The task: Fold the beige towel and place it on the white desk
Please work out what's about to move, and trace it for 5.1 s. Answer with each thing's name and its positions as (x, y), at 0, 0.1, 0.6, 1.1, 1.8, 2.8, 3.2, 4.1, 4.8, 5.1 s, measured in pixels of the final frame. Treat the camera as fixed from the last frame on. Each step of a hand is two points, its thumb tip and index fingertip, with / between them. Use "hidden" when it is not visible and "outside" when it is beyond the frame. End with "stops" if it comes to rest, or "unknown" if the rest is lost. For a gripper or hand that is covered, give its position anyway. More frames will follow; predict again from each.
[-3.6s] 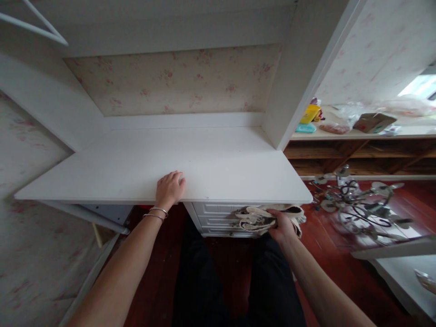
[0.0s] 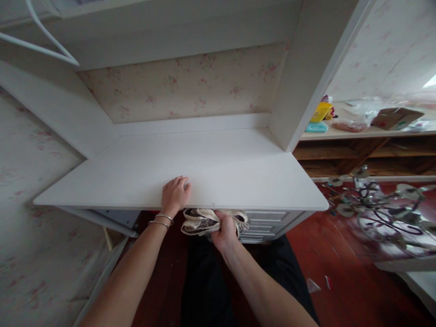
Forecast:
beige patterned towel: (208, 222) (212, 223) (240, 229) (295, 232) (234, 162) (222, 171) (222, 173) (222, 173) stops
left hand: (188, 184)/(188, 179) (188, 184)/(188, 179) (188, 184)/(188, 179) (187, 185)/(187, 179) (186, 186)/(187, 180) (204, 173)/(205, 169) (203, 180)/(207, 178) (215, 192)/(216, 191) (207, 196)/(205, 197) (212, 181)/(209, 187)

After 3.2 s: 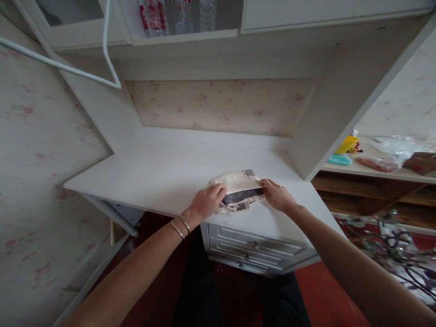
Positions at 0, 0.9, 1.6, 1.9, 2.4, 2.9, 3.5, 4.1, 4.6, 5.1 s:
beige patterned towel: (238, 191) (237, 190) (234, 193) (235, 192) (235, 194) (236, 193) (227, 188) stops
left hand: (221, 196)/(225, 194) (231, 210)/(232, 210) (223, 212)/(220, 213) (231, 199)/(226, 204) (233, 184)/(229, 175) (235, 199)/(226, 183) (216, 186)/(211, 177) (182, 188)/(180, 184) stops
right hand: (265, 189)/(258, 187) (261, 197)/(263, 200) (264, 199)/(261, 200) (266, 199)/(261, 197) (241, 180)/(241, 175) (253, 189)/(257, 183) (306, 209)/(303, 205) (320, 213)/(317, 212) (320, 214)/(319, 212) (320, 215)/(320, 215)

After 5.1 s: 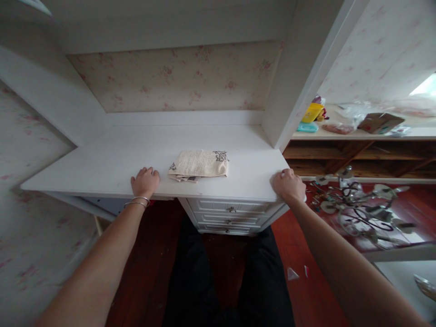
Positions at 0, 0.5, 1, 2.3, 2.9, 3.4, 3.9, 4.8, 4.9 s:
left hand: (154, 172)/(155, 170) (154, 172)/(155, 170) (154, 172)/(154, 169) (154, 172)/(155, 169) (155, 172)/(155, 169) (154, 172)/(155, 170) (155, 172)/(154, 169) (155, 172)/(155, 166) (162, 171)/(165, 165)
right hand: (281, 174)/(282, 175) (281, 175)/(282, 175) (281, 175)/(282, 175) (281, 175)/(282, 175) (281, 174)/(281, 174) (282, 174)/(282, 175) (281, 175)/(282, 175) (233, 216)/(231, 209) (231, 213)/(229, 207)

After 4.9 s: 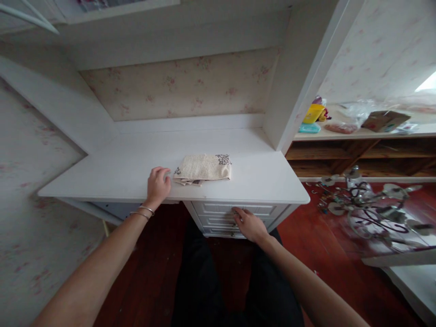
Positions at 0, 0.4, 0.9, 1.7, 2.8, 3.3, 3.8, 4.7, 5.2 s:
beige patterned towel: (204, 168) (205, 167) (204, 167) (201, 172) (225, 216) (225, 215) (254, 219) (257, 277) (227, 269)
white drawer with wooden interior: (234, 210) (235, 209) (234, 210) (243, 246) hidden hidden (245, 271) (246, 269) (251, 273)
left hand: (168, 175)/(170, 169) (206, 184)/(207, 168) (195, 172)/(207, 165) (200, 178)/(203, 177) (222, 224)/(229, 215) (225, 230)/(229, 212) (263, 233)/(267, 222) (258, 298)/(264, 300) (226, 287)/(225, 280)
right hand: (235, 215)/(233, 209) (233, 213)/(231, 213) (234, 216)/(231, 212) (243, 294)/(240, 302) unknown

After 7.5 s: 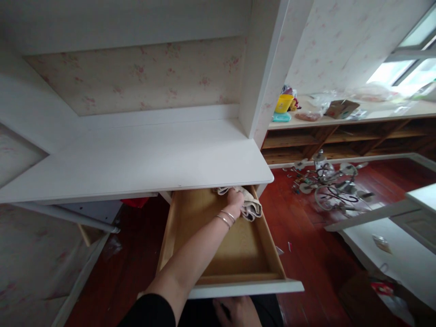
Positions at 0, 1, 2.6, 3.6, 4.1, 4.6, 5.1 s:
beige patterned towel: (244, 202) (259, 262) (183, 211) (229, 239) (272, 265) (272, 248) (251, 211)
white drawer with wooden interior: (221, 250) (217, 241) (218, 246) (220, 243) (217, 238) (217, 236) (223, 250)
left hand: (244, 195)/(245, 190) (242, 278)/(244, 279) (181, 206)/(183, 209) unknown

